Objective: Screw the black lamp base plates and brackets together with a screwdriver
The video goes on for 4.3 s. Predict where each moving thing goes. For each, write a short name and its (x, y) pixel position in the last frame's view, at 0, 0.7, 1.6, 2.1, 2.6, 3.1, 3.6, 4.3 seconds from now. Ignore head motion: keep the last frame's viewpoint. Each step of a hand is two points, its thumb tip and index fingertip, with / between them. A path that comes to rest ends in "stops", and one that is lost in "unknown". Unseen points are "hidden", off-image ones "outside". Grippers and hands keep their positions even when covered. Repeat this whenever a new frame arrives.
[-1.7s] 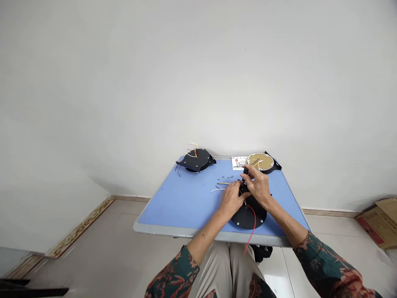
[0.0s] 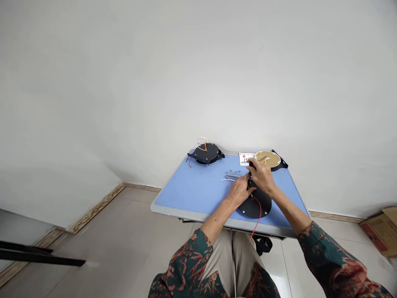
black screwdriver: (251, 171) (254, 170) (251, 171) (252, 171) (249, 170) (253, 169) (263, 167) (262, 172)
left hand: (254, 188)/(252, 179) (248, 182)/(252, 180) (251, 179)/(252, 178) (251, 180)/(251, 178) (250, 179)/(251, 178) (248, 181)/(251, 181) (250, 180)/(249, 179) (207, 176)/(211, 175)
right hand: (249, 166)/(246, 163) (249, 168)/(246, 162) (254, 169)/(246, 164) (248, 166)/(251, 159) (249, 168)/(245, 162) (255, 169)/(251, 161) (265, 164)/(265, 159) (260, 167)/(261, 163)

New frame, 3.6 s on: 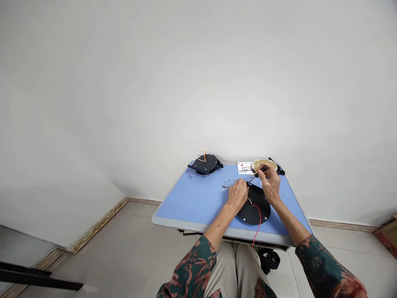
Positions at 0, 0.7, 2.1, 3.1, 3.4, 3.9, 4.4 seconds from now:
black lamp base plate with bracket and wires: (254, 205) (251, 205) (251, 205) (237, 203) stops
black screwdriver: (257, 174) (257, 179) (258, 180) (240, 175) (237, 175) stops
left hand: (247, 187)/(247, 187) (205, 186)/(210, 185) (206, 193)/(208, 194) (227, 201)/(230, 188) (230, 192)/(233, 182) (230, 189)/(235, 187) (230, 189)/(235, 186)
right hand: (259, 171)/(259, 166) (255, 174)/(256, 171) (257, 175)/(259, 172) (239, 171)/(240, 168) (236, 171)/(238, 167) (235, 172)/(235, 169) (235, 172)/(234, 169)

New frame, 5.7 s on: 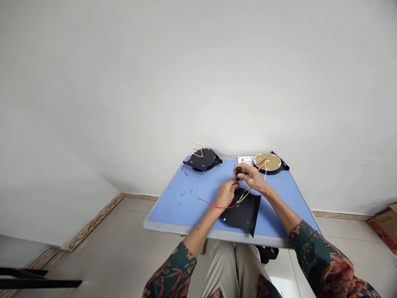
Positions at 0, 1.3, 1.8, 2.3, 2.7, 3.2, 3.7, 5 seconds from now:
black screwdriver: (238, 175) (240, 175) (240, 175) (240, 175) (239, 176) (239, 174) (248, 168) (245, 174)
left hand: (236, 184)/(240, 186) (240, 186)/(240, 188) (239, 185)/(239, 188) (239, 185)/(240, 188) (240, 186)/(239, 188) (240, 187)/(240, 189) (238, 185)/(240, 188) (212, 224)/(214, 215)
right hand: (237, 175)/(233, 172) (237, 172)/(234, 169) (238, 170)/(237, 167) (239, 172)/(235, 167) (239, 172)/(235, 168) (236, 173)/(233, 166) (251, 165)/(250, 156) (246, 171)/(245, 163)

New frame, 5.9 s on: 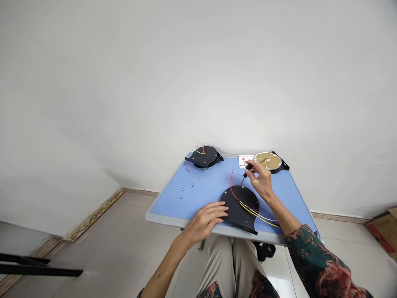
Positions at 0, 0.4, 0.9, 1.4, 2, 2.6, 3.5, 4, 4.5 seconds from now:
left hand: (221, 218)/(229, 216) (219, 216)/(227, 216) (218, 206)/(225, 205) (240, 186)/(243, 183) (253, 201)/(248, 186) (249, 182)/(247, 189) (252, 183)/(243, 185) (251, 184)/(243, 186) (245, 186)/(245, 187)
right hand: (247, 170)/(245, 163) (248, 170)/(244, 164) (244, 172)/(242, 166) (242, 172)/(241, 167) (245, 171)/(240, 169) (244, 172)/(238, 172) (245, 168)/(244, 164) (246, 169)/(243, 165) (248, 169)/(246, 162)

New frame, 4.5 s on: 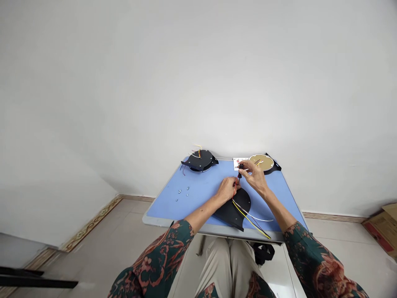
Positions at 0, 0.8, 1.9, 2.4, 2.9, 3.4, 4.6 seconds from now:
black screwdriver: (240, 174) (254, 166) (247, 163) (232, 174) stops
left hand: (239, 187)/(239, 188) (243, 184)/(240, 186) (222, 206)/(216, 192) (216, 194)/(219, 182) (228, 186)/(230, 182) (230, 186)/(231, 185) (230, 187)/(230, 186)
right hand: (240, 170)/(239, 164) (257, 163)/(262, 157) (251, 162)/(255, 153) (233, 169)/(230, 163) (234, 171)/(231, 165) (233, 172)/(230, 166) (230, 173)/(226, 167)

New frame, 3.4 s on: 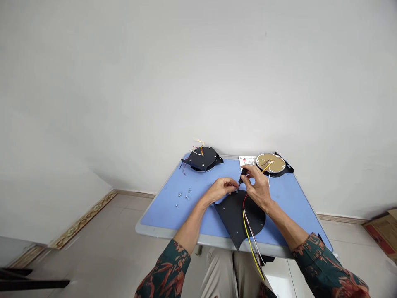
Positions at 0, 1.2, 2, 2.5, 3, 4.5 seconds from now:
right hand: (244, 175)/(240, 168) (240, 176)/(236, 169) (235, 177)/(234, 171) (234, 176)/(233, 170) (238, 175)/(238, 168) (236, 175)/(232, 170)

